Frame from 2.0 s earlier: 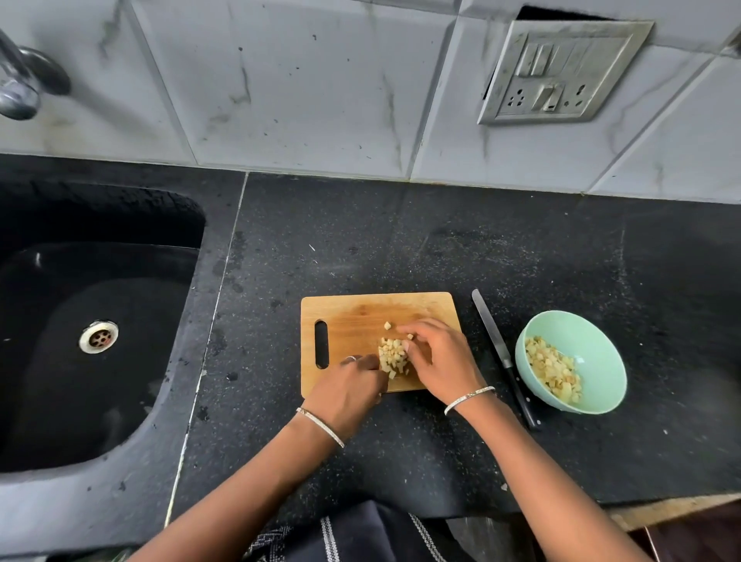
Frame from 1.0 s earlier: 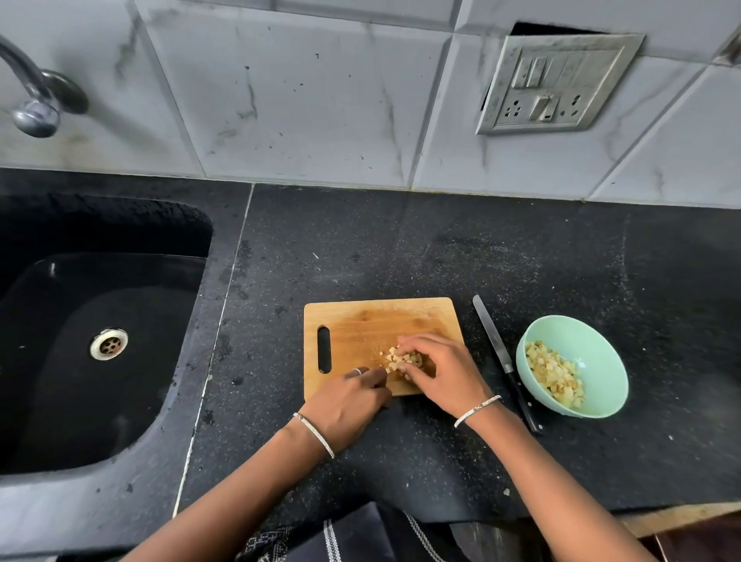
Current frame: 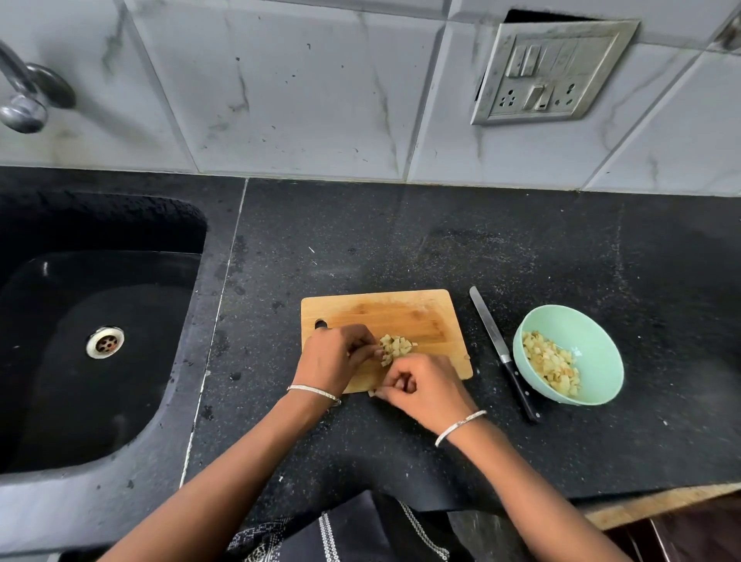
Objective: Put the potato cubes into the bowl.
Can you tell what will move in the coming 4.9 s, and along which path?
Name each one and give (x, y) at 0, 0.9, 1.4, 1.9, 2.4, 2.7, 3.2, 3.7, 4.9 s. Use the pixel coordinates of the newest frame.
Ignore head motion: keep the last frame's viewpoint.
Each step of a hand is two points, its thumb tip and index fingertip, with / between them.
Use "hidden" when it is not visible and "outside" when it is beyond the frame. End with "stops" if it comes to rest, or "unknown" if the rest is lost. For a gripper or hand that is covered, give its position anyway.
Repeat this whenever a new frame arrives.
handful of diced potato cubes: (396, 346) (396, 346) (396, 349) (396, 344) (437, 323) (550, 331) (554, 361) hidden hidden
left hand: (383, 349)/(374, 348) (362, 369)/(363, 341) (381, 363)/(383, 337) (387, 361)/(386, 346) (418, 332)/(424, 320) (527, 340)/(535, 330) (530, 340)/(539, 326) (499, 326)/(512, 319) (382, 371)/(385, 358)
right hand: (377, 393)/(386, 391) (406, 349)/(414, 341) (388, 380)/(390, 327) (381, 370)/(388, 342) (436, 350)/(432, 324) (542, 356)/(538, 333) (579, 345)/(568, 344) (537, 315)/(527, 310) (432, 395)/(407, 357)

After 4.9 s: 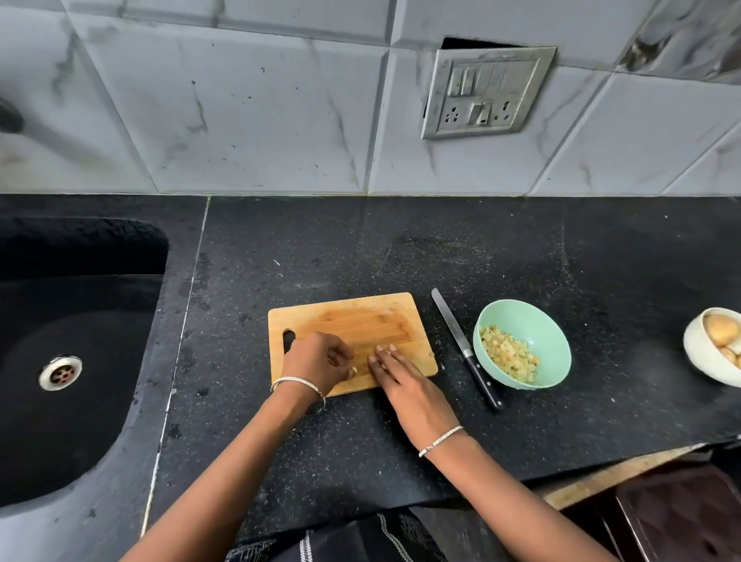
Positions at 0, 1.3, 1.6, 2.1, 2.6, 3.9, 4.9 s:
small bunch of potato cubes: (364, 366) (514, 337) (535, 346) hidden hidden hidden hidden
left hand: (351, 374)/(352, 361) (381, 359)/(393, 359) (430, 336)/(438, 333) (495, 335)/(521, 332) (387, 354)/(394, 345) (380, 378)/(390, 380) (516, 327)/(526, 320)
right hand: (401, 394)/(375, 359) (517, 334)/(512, 329) (535, 354)/(522, 340) (548, 343)/(536, 335) (454, 356)/(440, 348) (518, 328)/(508, 320) (549, 324)/(540, 324)

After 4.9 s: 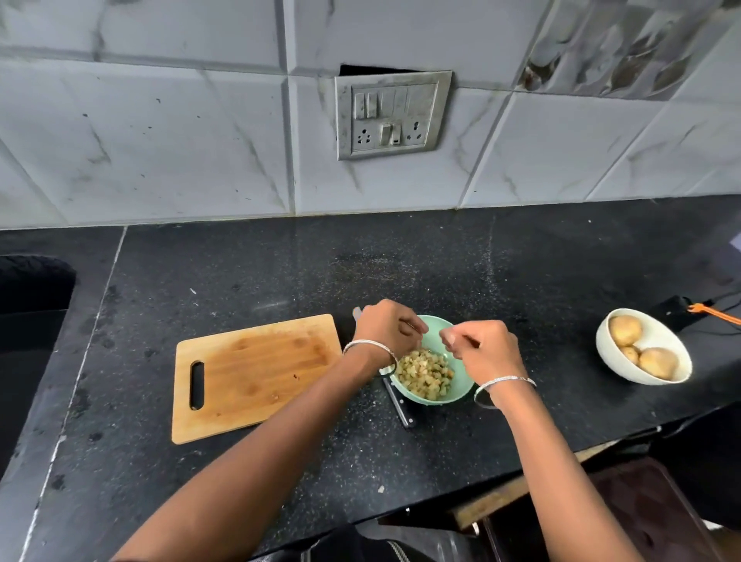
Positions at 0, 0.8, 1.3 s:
left hand: (416, 345)/(425, 337) (418, 342)/(432, 334) (381, 319)/(385, 310)
right hand: (449, 339)/(440, 340) (440, 355)/(431, 348) (465, 324)/(457, 314)

